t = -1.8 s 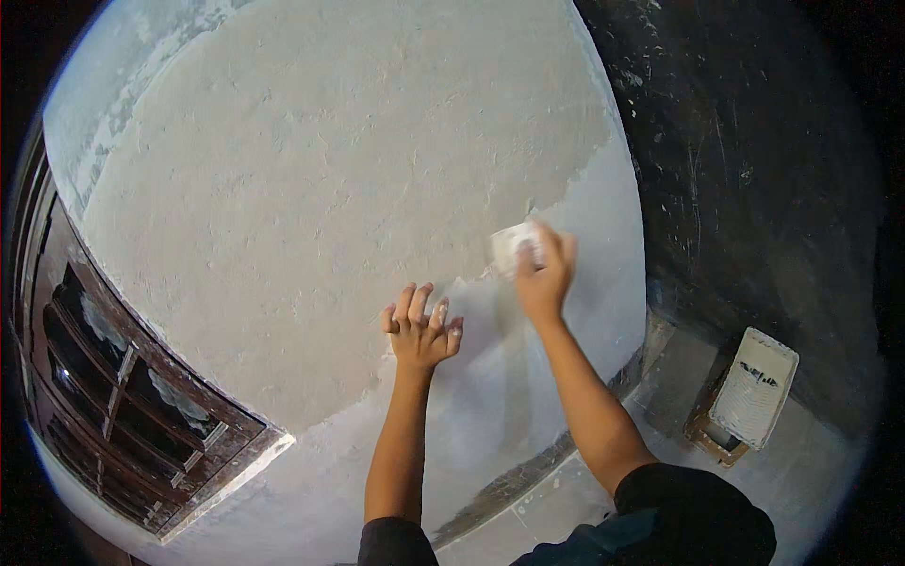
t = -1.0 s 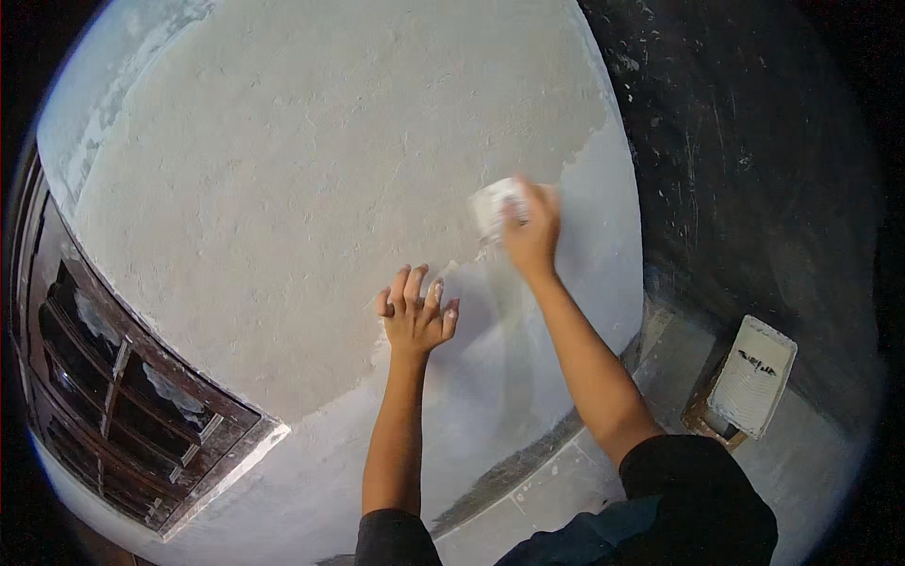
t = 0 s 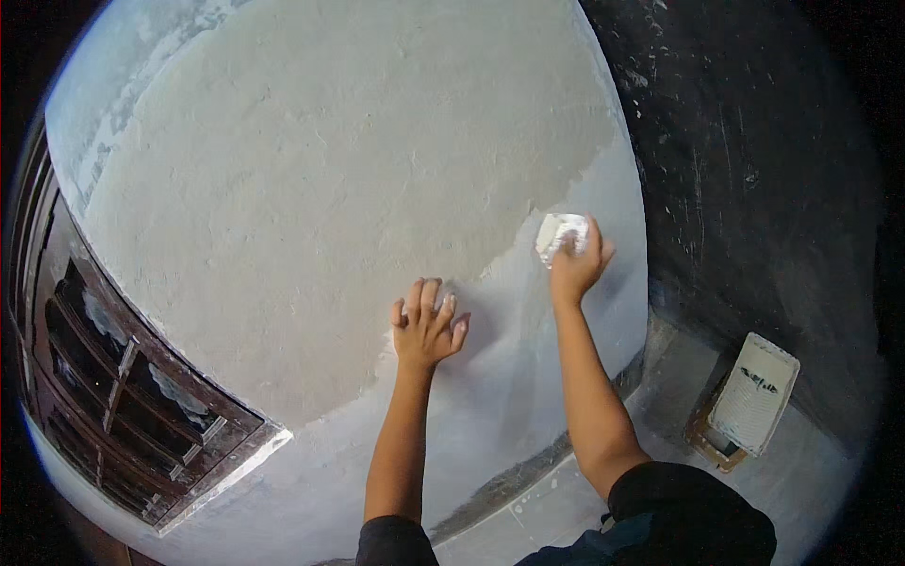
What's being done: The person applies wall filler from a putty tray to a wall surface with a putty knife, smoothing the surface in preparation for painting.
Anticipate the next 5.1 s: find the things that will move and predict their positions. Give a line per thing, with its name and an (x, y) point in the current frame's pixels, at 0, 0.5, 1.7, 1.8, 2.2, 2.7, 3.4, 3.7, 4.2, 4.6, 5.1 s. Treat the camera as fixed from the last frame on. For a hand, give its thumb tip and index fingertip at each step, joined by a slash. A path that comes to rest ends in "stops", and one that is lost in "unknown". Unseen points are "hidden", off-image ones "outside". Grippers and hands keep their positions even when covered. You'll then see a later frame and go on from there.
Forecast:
red plastic putty scraper coated in white filler: (563, 238) (547, 246) (788, 331) (799, 345) (800, 368) (776, 381) (758, 388) (755, 394) (726, 393) (723, 365) (729, 349)
left hand: (461, 314)/(451, 295) (462, 315)/(451, 297) (759, 353)/(762, 324) (769, 363)/(773, 335) (761, 388)/(765, 364) (729, 415)/(726, 392) (707, 435)/(683, 433) (707, 436)/(685, 431) (694, 406)/(679, 399) (695, 392)/(682, 382) (715, 382)/(700, 365)
right hand: (558, 237)/(571, 216) (563, 246)/(577, 219) (794, 336)/(799, 325) (804, 347)/(808, 335) (803, 377)/(806, 363) (777, 388)/(777, 373) (758, 399)/(755, 383) (752, 405)/(747, 395) (735, 393)/(731, 385) (733, 366)/(726, 352) (741, 352)/(733, 338)

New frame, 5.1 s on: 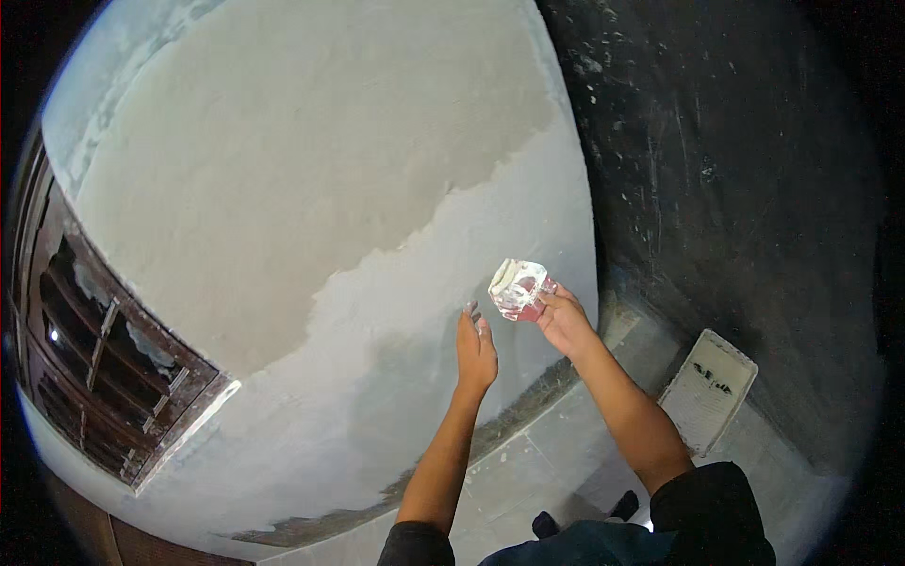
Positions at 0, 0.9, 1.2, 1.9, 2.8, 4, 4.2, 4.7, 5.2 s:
red plastic putty scraper coated in white filler: (519, 289) (450, 287) (396, 280) (387, 316) (384, 239) (369, 227) (348, 249) (361, 245) (353, 234)
left hand: (482, 321)/(474, 304) (384, 340)/(379, 309) (356, 336)/(360, 323) (352, 343)/(350, 340) (378, 332)/(374, 325) (368, 336)/(367, 329) (369, 341)/(367, 336) (364, 341)/(362, 332) (365, 339)/(363, 328)
right hand: (537, 293)/(529, 277) (462, 305)/(455, 281) (405, 314)/(405, 282) (402, 336)/(393, 311) (402, 237)/(387, 211) (367, 241)/(361, 214) (369, 250)/(363, 225) (371, 243)/(369, 218) (374, 230)/(370, 202)

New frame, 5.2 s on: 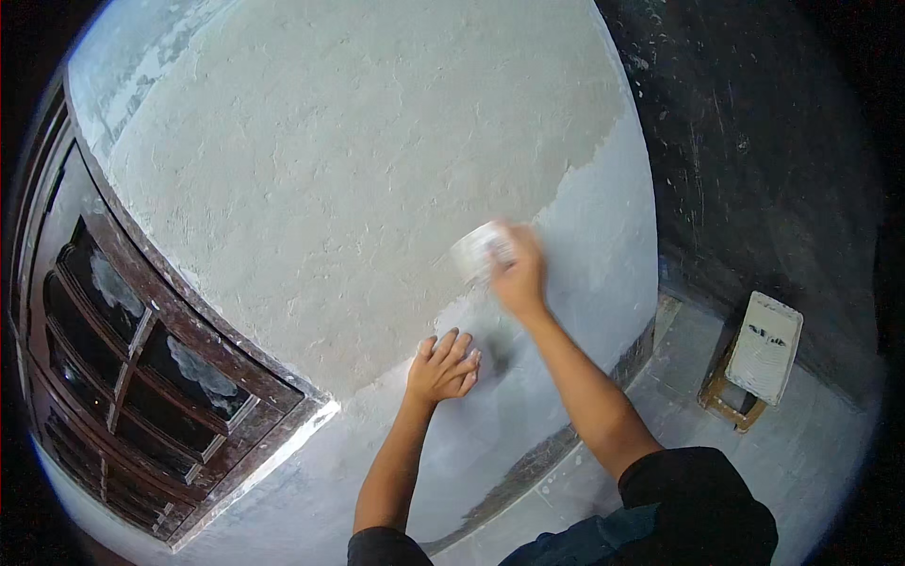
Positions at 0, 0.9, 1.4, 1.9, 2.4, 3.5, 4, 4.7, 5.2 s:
red plastic putty scraper coated in white filler: (484, 252) (490, 261) (526, 264) (497, 269) (512, 279) (527, 239) (545, 240) (719, 255) (768, 261)
left hand: (473, 365)/(475, 353) (472, 368)/(473, 353) (471, 367)/(471, 347) (477, 371)/(474, 349) (472, 356)/(469, 336) (479, 352)/(482, 336) (488, 339)/(490, 324) (695, 265)/(689, 235) (703, 283)/(701, 254)
right hand: (505, 247)/(506, 220) (522, 247)/(526, 223) (543, 272)/(547, 252) (488, 297)/(489, 289) (532, 279)/(532, 252) (534, 241)/(542, 217) (561, 237)/(571, 210) (736, 259)/(738, 244) (772, 278)/(776, 267)

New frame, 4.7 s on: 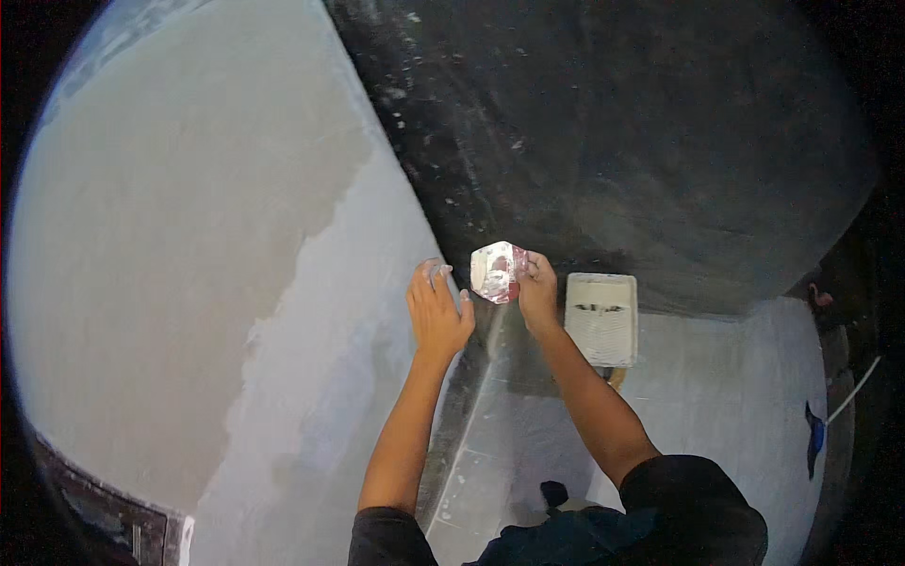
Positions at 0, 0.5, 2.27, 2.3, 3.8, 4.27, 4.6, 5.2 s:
red plastic putty scraper coated in white filler: (498, 272) (554, 263) (587, 317) (588, 317) (485, 303) (475, 283) (467, 275) (437, 178)
left hand: (464, 295)/(448, 269) (483, 305)/(474, 278) (526, 379)/(505, 380) (527, 378)/(506, 381) (453, 338)/(437, 323) unknown
right hand: (518, 270)/(518, 255) (561, 278)/(564, 266) (589, 334)/(580, 315) (589, 333)/(580, 314) (498, 298)/(491, 289) (491, 283)/(481, 275) (481, 281)/(471, 270) (447, 192)/(444, 178)

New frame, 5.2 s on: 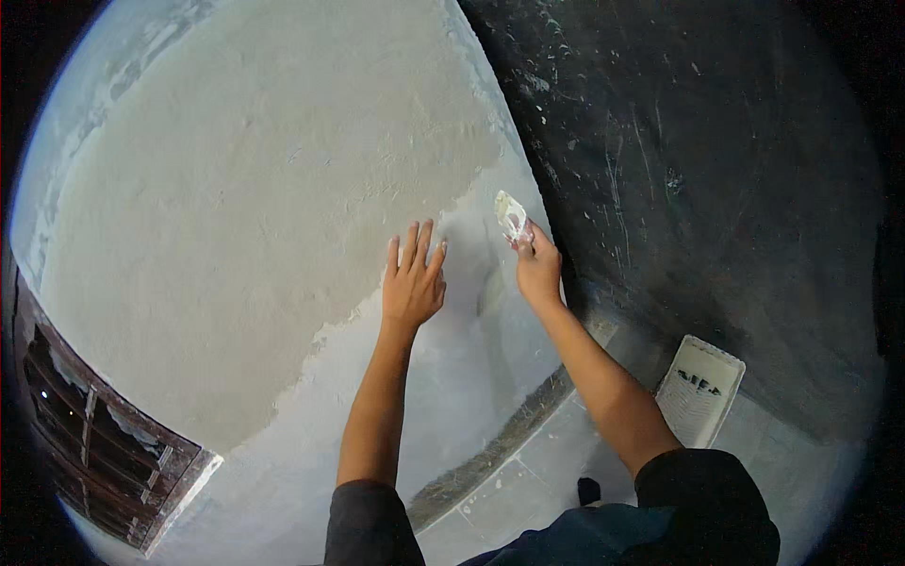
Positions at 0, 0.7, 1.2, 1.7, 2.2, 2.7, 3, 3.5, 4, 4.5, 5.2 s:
red plastic putty scraper coated in white filler: (512, 219) (465, 240) (506, 174) (464, 180) (483, 159) (513, 150) (509, 150) (458, 176) (459, 181) (503, 155) (432, 174)
right hand: (523, 238)/(522, 218) (484, 259)/(483, 227) (512, 175)/(520, 150) (486, 174)/(480, 151) (489, 164)/(488, 141) (506, 158)/(503, 134) (490, 163)/(492, 138) (489, 164)/(491, 143) (483, 172)/(486, 151) (493, 159)/(500, 136) (462, 159)/(463, 135)

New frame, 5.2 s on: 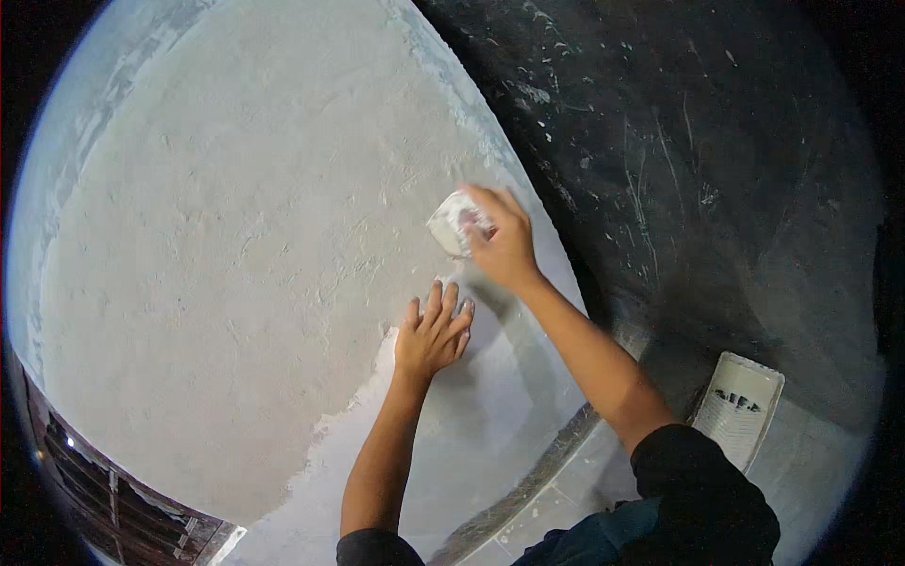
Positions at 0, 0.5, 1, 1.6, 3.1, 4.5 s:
red plastic putty scraper coated in white filler: (460, 224) (521, 205) (579, 247) (716, 321) (755, 394) (719, 386)
left hand: (465, 326)/(467, 304) (463, 328)/(466, 305) (525, 328)/(528, 302) (665, 358)/(668, 332) (666, 433)/(642, 432) (670, 436)/(653, 437)
right hand: (495, 204)/(496, 175) (533, 200)/(543, 171) (592, 250)/(603, 213) (724, 329)/(733, 311) (744, 405)/(754, 392) (720, 401)/(714, 385)

